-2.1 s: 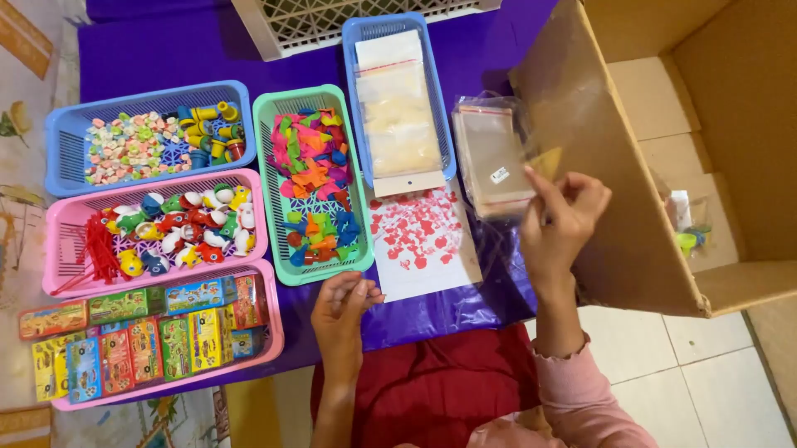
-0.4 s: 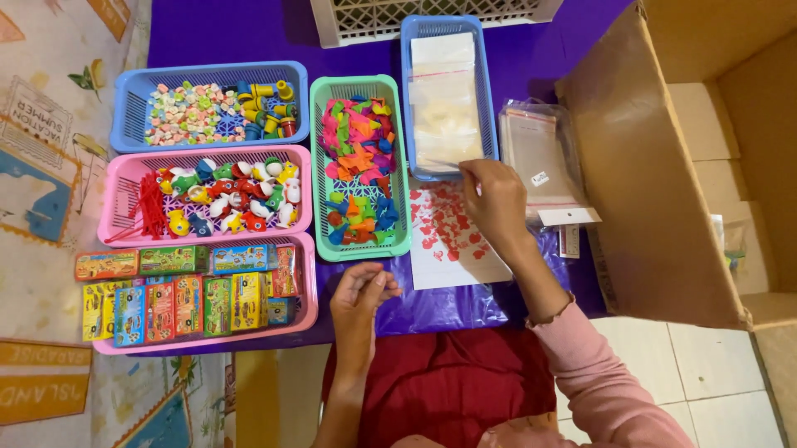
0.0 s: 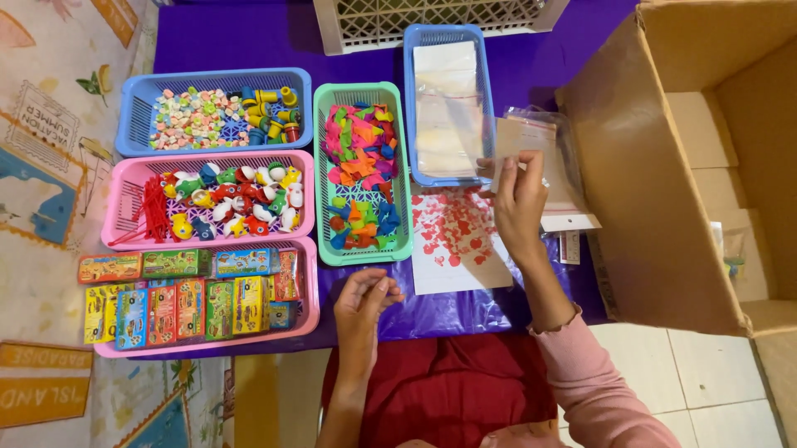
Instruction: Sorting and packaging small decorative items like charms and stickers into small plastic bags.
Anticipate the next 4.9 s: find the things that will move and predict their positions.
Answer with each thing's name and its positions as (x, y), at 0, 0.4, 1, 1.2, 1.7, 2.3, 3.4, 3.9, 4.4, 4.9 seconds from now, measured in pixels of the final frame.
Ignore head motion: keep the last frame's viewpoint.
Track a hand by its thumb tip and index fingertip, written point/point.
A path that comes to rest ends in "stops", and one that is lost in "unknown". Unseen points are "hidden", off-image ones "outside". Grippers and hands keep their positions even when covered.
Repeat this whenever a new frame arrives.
clear plastic bag with white header: (467, 131) (464, 116) (413, 273) (413, 273) (405, 264) (420, 285) (411, 293) (402, 302) (411, 302) (410, 304)
left hand: (384, 283)/(386, 275) (392, 281)/(394, 273) (389, 265)/(390, 245) (408, 272)/(396, 245) (411, 278)/(413, 259) (429, 308)/(436, 306) (405, 296)/(409, 300) (418, 294)/(406, 282) (420, 293)/(412, 293) (420, 292)/(417, 290)
right hand: (508, 159)/(510, 168) (522, 167)/(508, 183) (424, 323)/(425, 328) (431, 326)/(431, 328) (464, 274)/(456, 241) (460, 261)/(463, 217) (458, 261)/(459, 261) (449, 265)/(449, 269) (462, 256)/(459, 251) (457, 271)/(450, 267)

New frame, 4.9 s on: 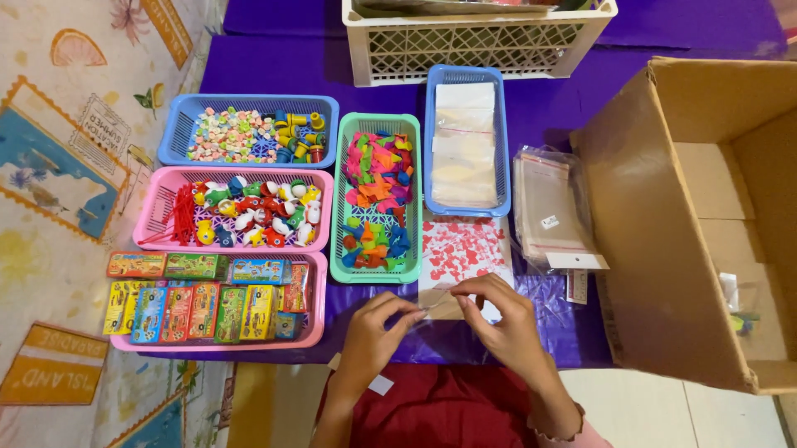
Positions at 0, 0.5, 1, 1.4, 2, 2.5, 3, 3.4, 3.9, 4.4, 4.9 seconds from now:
clear plastic bag with white header: (411, 326) (411, 330) (412, 327) (412, 333) (411, 333) (433, 328) (432, 326) (428, 326) (423, 324) (385, 295) (306, 298)
left hand: (422, 315)/(419, 314) (426, 321)/(425, 315) (434, 343)/(428, 307) (429, 347)/(430, 313) (416, 338)/(415, 303) (404, 322)/(401, 310) (400, 320)/(401, 302) (399, 325)/(393, 290) (390, 323)/(379, 293) (345, 299)/(339, 288) (226, 333)/(227, 318)
right hand: (459, 298)/(452, 294) (435, 328)/(430, 308) (441, 320)/(438, 320) (439, 359)/(426, 335) (437, 357)/(413, 332) (476, 335)/(452, 306) (488, 314)/(470, 303) (482, 304)/(463, 306) (486, 296)/(463, 300) (471, 287)/(446, 272) (414, 323)/(391, 285)

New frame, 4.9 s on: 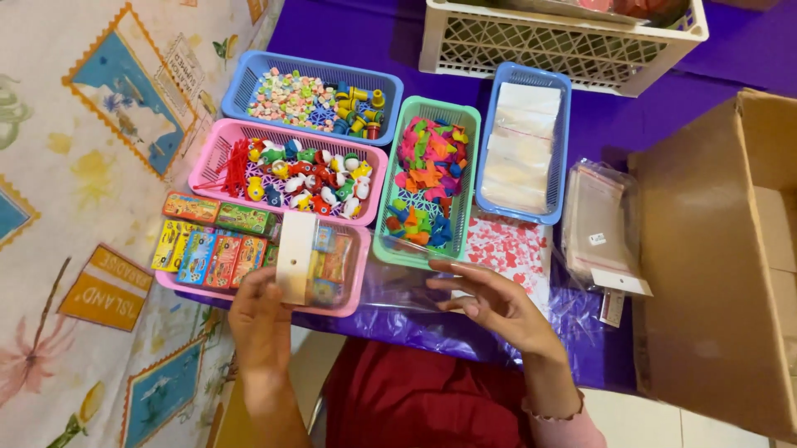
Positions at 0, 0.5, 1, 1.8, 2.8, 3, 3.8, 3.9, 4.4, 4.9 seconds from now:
clear plastic bag with white header: (359, 266) (286, 263) (252, 273) (169, 322) (164, 323) (166, 322) (192, 324) (188, 326) (261, 289) (314, 279)
small blue toy box: (306, 233) (306, 233) (306, 233) (306, 233) (306, 233) (306, 233) (305, 232) (319, 231) (407, 297) (420, 301)
left hand: (274, 286)/(275, 273) (333, 314)/(345, 249) (306, 330)/(316, 252) (208, 331)/(207, 266) (193, 324)/(197, 270) (188, 330)/(193, 276) (214, 326)/(210, 275) (213, 330)/(208, 274) (282, 301)/(264, 235) (346, 296)/(325, 227)
right hand: (465, 308)/(448, 268) (390, 332)/(372, 295) (357, 312)/(332, 299) (346, 300)/(330, 290) (288, 308)/(276, 270) (291, 308)/(277, 269) (323, 251)/(304, 222) (335, 251)/(322, 218) (424, 316)/(415, 285) (433, 319)/(428, 292)

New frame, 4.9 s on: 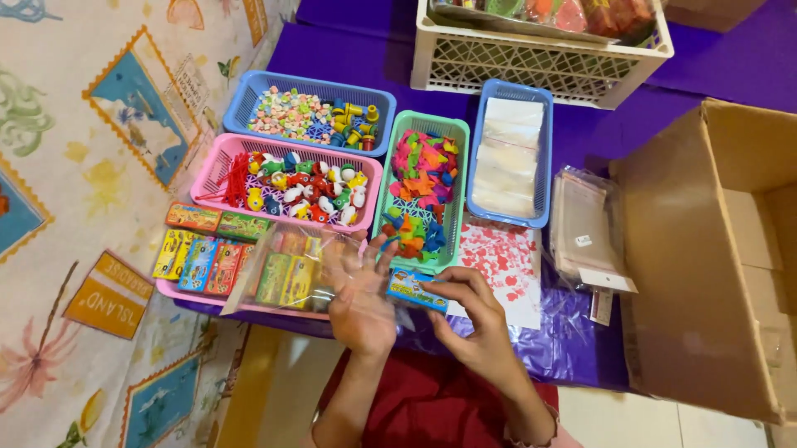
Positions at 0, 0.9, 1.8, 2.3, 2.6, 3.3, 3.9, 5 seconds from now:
clear plastic bag with white header: (318, 274) (341, 257) (378, 253) (401, 230) (400, 236) (405, 217) (406, 218) (425, 221)
small blue toy box: (418, 292) (439, 285) (466, 278) (466, 286) (478, 279) (490, 266) (493, 279) (481, 311)
left hand: (349, 288)/(327, 226) (366, 268)/(365, 221) (398, 257)/(393, 215) (429, 250)/(425, 213) (428, 246)/(422, 209) (442, 233)/(441, 195) (436, 236)/(428, 189) (464, 249)/(460, 190)
right hand: (431, 311)/(426, 284) (443, 308)/(442, 286) (463, 304)/(451, 268) (461, 310)/(458, 261) (474, 304)/(473, 256) (492, 292)/(494, 265) (499, 303)/(496, 276) (479, 337)/(460, 280)

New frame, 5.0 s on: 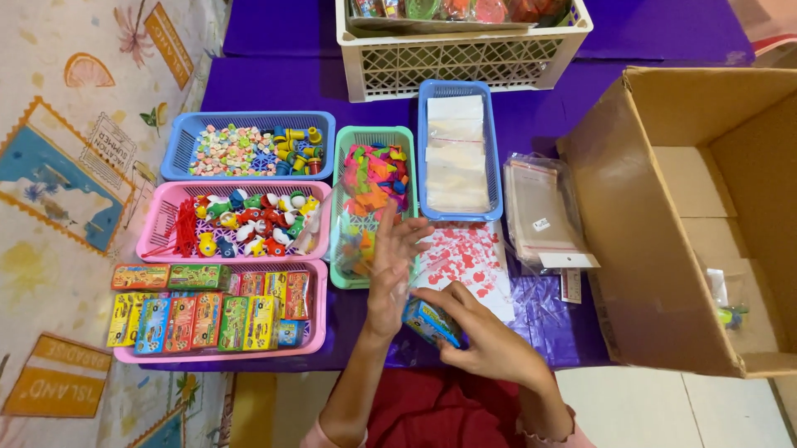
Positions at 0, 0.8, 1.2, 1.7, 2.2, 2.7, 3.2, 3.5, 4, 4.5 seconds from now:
clear plastic bag with white header: (361, 243) (379, 237) (381, 246) (383, 254) (390, 258) (391, 266) (387, 266) (388, 261) (368, 258) (393, 272)
small blue toy box: (432, 322) (445, 311) (444, 295) (432, 280) (416, 268) (411, 261) (401, 267) (406, 257) (380, 257) (415, 276)
left hand: (402, 264)/(394, 203) (418, 260)/(408, 207) (425, 267)/(408, 216) (421, 267)/(406, 229) (423, 272)/(420, 241) (431, 276)/(435, 243) (452, 286)/(468, 266) (431, 277)/(435, 245) (420, 273)/(408, 236) (465, 298)/(447, 251)
right hand: (442, 346)/(412, 292) (452, 333)/(426, 279) (444, 313)/(443, 257) (434, 304)/(446, 268) (445, 304)/(439, 285) (442, 309)/(438, 286) (446, 314)/(465, 302) (470, 295)/(483, 301) (462, 301)/(467, 283) (463, 298)/(493, 266)

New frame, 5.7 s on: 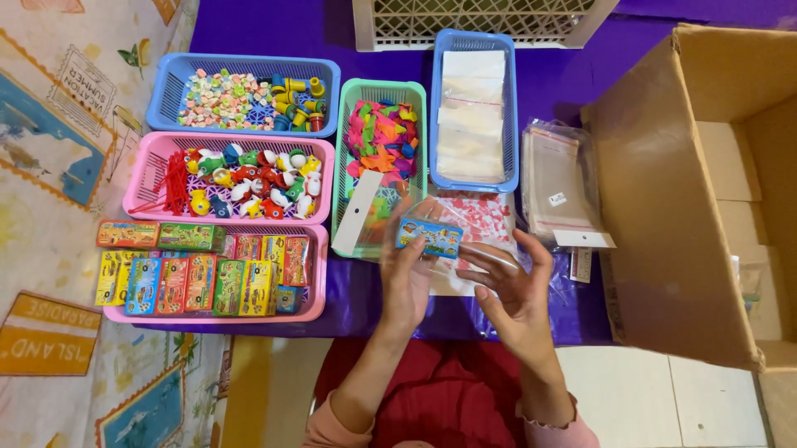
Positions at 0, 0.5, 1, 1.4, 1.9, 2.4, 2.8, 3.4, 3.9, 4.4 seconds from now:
clear plastic bag with white header: (423, 236) (422, 239) (427, 234) (429, 235) (416, 233) (409, 238) (406, 238) (391, 234) (411, 235) (426, 229)
small blue toy box: (430, 238) (420, 237) (430, 230) (428, 226) (416, 229) (408, 237) (404, 237) (382, 233) (401, 233) (404, 225)
left hand: (424, 237)/(404, 198) (424, 240)/(419, 204) (420, 240)/(408, 197) (422, 236)/(406, 197) (380, 226)/(404, 196) (371, 230)/(378, 199) (366, 229)/(376, 200) (342, 224)/(341, 197) (368, 226)/(367, 199) (385, 222)/(376, 198)
right hand: (476, 288)/(519, 230) (467, 308)/(491, 244) (481, 291)/(495, 244) (469, 301)/(485, 246) (465, 296)/(472, 250) (470, 295)/(468, 251) (475, 293)/(471, 250) (490, 260)/(500, 220) (490, 247)/(486, 239) (543, 234)/(547, 222)

